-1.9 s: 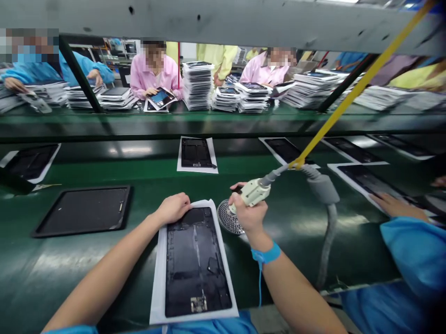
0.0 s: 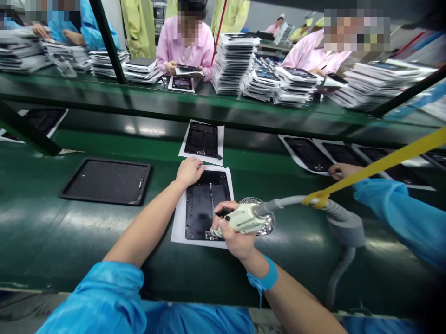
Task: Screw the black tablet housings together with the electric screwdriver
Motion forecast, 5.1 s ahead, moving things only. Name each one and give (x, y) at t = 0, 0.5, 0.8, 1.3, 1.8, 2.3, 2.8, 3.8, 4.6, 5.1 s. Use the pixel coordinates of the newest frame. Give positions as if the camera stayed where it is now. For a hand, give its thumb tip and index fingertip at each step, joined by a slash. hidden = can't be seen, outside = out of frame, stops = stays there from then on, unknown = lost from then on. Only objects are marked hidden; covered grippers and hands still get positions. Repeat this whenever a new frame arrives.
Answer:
pale green electric screwdriver: (245, 219) (244, 215) (276, 207) (285, 201) (283, 199) (278, 198) (280, 194) (280, 194) (283, 193) (279, 192)
black tablet housing on white sheet: (206, 205) (206, 203) (206, 204) (175, 142) (77, 127) stops
black tablet housing on white sheet: (202, 140) (202, 140) (202, 140) (202, 140) (202, 140) (195, 131) (218, 234) (220, 253) (220, 253) (215, 253)
left hand: (204, 166)/(202, 168) (190, 196)/(176, 197) (177, 199)/(176, 202) (147, 130)/(149, 132) (163, 145)/(164, 142) (180, 153)/(184, 155) (212, 281)/(213, 277) (174, 181)/(175, 184) (167, 186)/(169, 185) (183, 198)/(179, 205)
right hand: (219, 219)/(221, 209) (220, 218)/(224, 209) (248, 205)/(252, 199) (257, 198)/(261, 194) (257, 196)/(260, 192) (255, 196)/(258, 190) (256, 193)/(258, 190) (256, 193)/(258, 188) (258, 192)/(260, 188) (256, 191)/(256, 187)

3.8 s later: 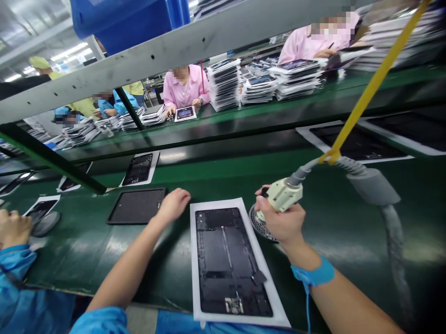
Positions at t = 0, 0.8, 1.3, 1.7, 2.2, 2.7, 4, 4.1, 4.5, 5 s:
pale green electric screwdriver: (283, 194) (284, 193) (281, 192) (275, 192) (284, 191) (289, 190) (292, 187) (296, 187) (214, 183) (207, 187)
left hand: (187, 198)/(189, 200) (180, 203)/(183, 202) (196, 212)/(196, 219) (199, 224)/(202, 214) (191, 211)/(192, 210) (200, 202)/(202, 197) (202, 204)/(203, 208) (201, 205)/(203, 210) (200, 207)/(206, 210) (199, 208)/(206, 207)
right hand: (257, 197)/(260, 191) (258, 195)/(262, 191) (256, 195)/(258, 191) (253, 194)/(256, 191) (258, 194)/(261, 189) (262, 193)/(266, 188) (266, 188)/(271, 186) (267, 186)/(272, 184) (196, 188)/(200, 185) (191, 193)/(195, 189)

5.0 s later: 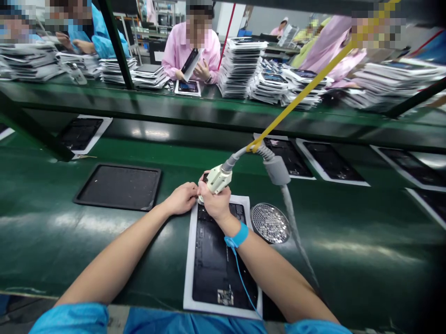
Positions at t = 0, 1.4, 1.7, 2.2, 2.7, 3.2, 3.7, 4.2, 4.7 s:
pale green electric screwdriver: (218, 179) (308, 189) (306, 188) (314, 188) (261, 219) (252, 219) (311, 205) (310, 203) (307, 200)
black tablet housing on white sheet: (224, 257) (219, 205) (220, 205) (219, 205) (217, 204) (218, 203) (221, 205) (218, 200) (189, 139)
left hand: (194, 198)/(202, 198) (215, 168)/(211, 171) (215, 168)/(211, 171) (215, 169)/(211, 171) (216, 170)/(212, 172) (210, 164)/(207, 159) (191, 193)/(188, 197) (193, 183)/(190, 188) (163, 126)/(161, 132)
right hand: (199, 183)/(201, 178) (281, 184)/(285, 180) (280, 184)/(283, 181) (284, 185)/(290, 182) (233, 220)/(237, 207) (225, 222)/(229, 210) (281, 201)/(283, 195) (281, 199)/(283, 195) (282, 196)/(283, 191)

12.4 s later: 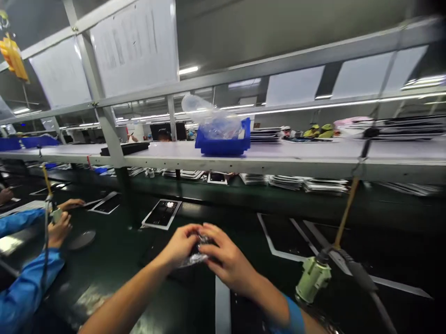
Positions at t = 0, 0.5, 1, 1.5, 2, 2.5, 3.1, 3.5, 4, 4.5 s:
small clear bag of metal parts: (198, 250) (181, 298) (182, 311) (185, 320) (191, 322) (190, 307) (185, 283) (177, 250) (168, 251) (175, 256)
left hand: (200, 237)/(204, 229) (180, 293)/(185, 308) (185, 303)/(181, 321) (191, 305)/(185, 319) (199, 300)/(190, 315) (175, 300)/(166, 306) (178, 271)/(181, 278) (164, 249)/(163, 256) (160, 245)/(159, 244) (162, 259)/(167, 250)
right hand: (208, 254)/(198, 248) (194, 311)/(184, 308) (192, 330)/(184, 322) (190, 322)/(185, 317) (194, 314)/(192, 327) (203, 298)/(202, 305) (186, 260)/(186, 267) (185, 248)/(185, 256) (179, 250)/(177, 253) (184, 253)/(183, 258)

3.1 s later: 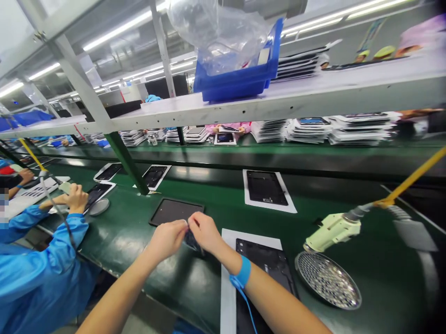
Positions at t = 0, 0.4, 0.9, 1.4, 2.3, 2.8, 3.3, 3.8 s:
small clear bag of metal parts: (192, 238) (183, 211) (176, 212) (183, 216) (189, 221) (187, 219) (197, 219) (201, 216)
left hand: (185, 230)/(188, 234) (170, 212)/(170, 217) (168, 208)/(167, 207) (171, 219)/(175, 211) (171, 220)/(179, 215) (171, 221)/(178, 213) (183, 232)/(184, 215) (201, 232)/(192, 209)
right hand: (192, 220)/(192, 226) (191, 209)/(192, 216) (185, 211)/(183, 214) (191, 213)/(191, 218) (197, 218)/(195, 219) (195, 208)/(192, 213) (204, 206)/(202, 211) (206, 204)/(205, 208)

